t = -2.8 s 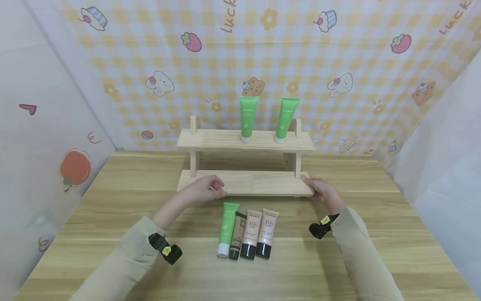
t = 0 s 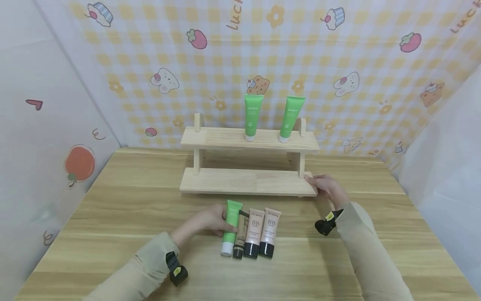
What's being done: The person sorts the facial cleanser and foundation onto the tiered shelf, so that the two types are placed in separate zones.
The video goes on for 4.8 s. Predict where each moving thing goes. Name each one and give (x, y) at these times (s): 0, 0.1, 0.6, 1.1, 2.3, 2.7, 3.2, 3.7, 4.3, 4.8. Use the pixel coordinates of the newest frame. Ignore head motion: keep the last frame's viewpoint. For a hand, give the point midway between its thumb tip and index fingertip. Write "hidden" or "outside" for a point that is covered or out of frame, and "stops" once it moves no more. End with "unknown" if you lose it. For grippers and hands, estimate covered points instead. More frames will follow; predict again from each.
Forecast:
green facial cleanser tube: (231, 227) (231, 227) (232, 227) (231, 227) (228, 220) (225, 213) (224, 204) (222, 195) (219, 181) (217, 173)
left hand: (231, 231) (231, 231) (231, 232) (230, 231) (225, 222) (222, 213) (220, 203) (217, 195) (214, 182) (210, 174)

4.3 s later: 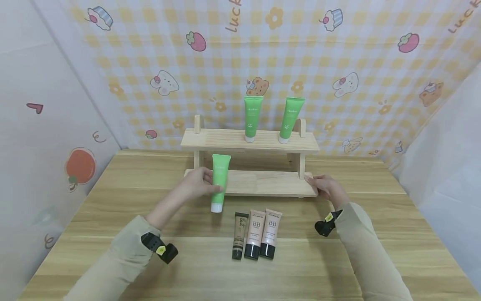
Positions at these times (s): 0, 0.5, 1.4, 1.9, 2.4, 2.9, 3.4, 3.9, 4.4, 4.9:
green facial cleanser tube: (219, 182) (217, 174) (216, 158) (215, 147) (214, 139) (212, 131) (211, 124) (211, 120) stops
left hand: (214, 183) (211, 175) (211, 160) (209, 150) (208, 141) (207, 134) (206, 127) (206, 122) stops

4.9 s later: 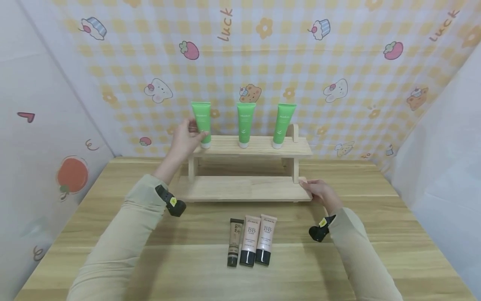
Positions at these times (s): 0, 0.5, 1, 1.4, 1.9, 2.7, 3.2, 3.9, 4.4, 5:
left hand: (199, 127) (197, 134) (196, 145) (202, 160) (207, 173) (217, 200) (225, 215) (229, 237) (235, 242) (234, 241)

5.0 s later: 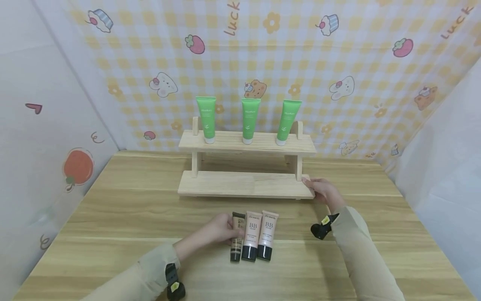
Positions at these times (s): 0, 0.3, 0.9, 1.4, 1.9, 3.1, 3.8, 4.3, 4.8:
slim brown foundation tube with black cap: (237, 237) (236, 236) (238, 227) (248, 219) (255, 210) (274, 186) (282, 175) (286, 172) (288, 173)
left hand: (237, 236) (237, 234) (239, 225) (247, 215) (256, 205) (273, 182) (281, 172) (286, 169) (287, 173)

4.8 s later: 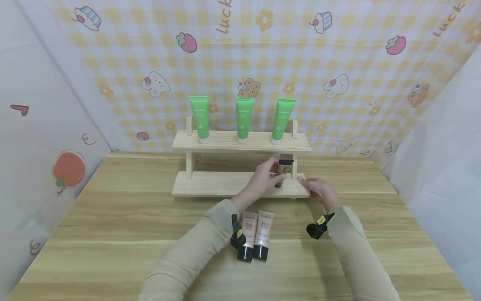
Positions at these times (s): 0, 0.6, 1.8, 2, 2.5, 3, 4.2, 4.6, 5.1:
left hand: (282, 172) (273, 178) (260, 181) (257, 182) (247, 183) (242, 187) (240, 218) (242, 230) (250, 236)

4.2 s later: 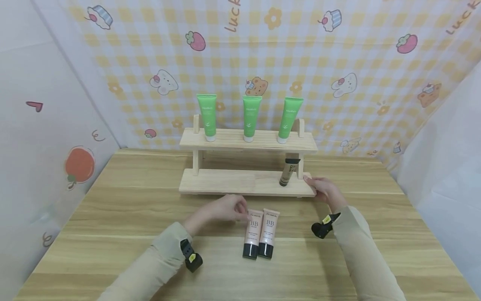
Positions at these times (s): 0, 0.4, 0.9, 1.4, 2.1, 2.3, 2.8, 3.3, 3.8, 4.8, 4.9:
pink BB cream tube with black cap: (253, 234) (253, 234) (254, 234) (253, 232) (251, 230) (251, 226) (252, 216) (251, 204) (252, 186) (252, 170) (251, 170)
left hand: (246, 215) (248, 228) (255, 234) (258, 232) (252, 230) (251, 227) (250, 214) (250, 201) (250, 182) (250, 168) (250, 169)

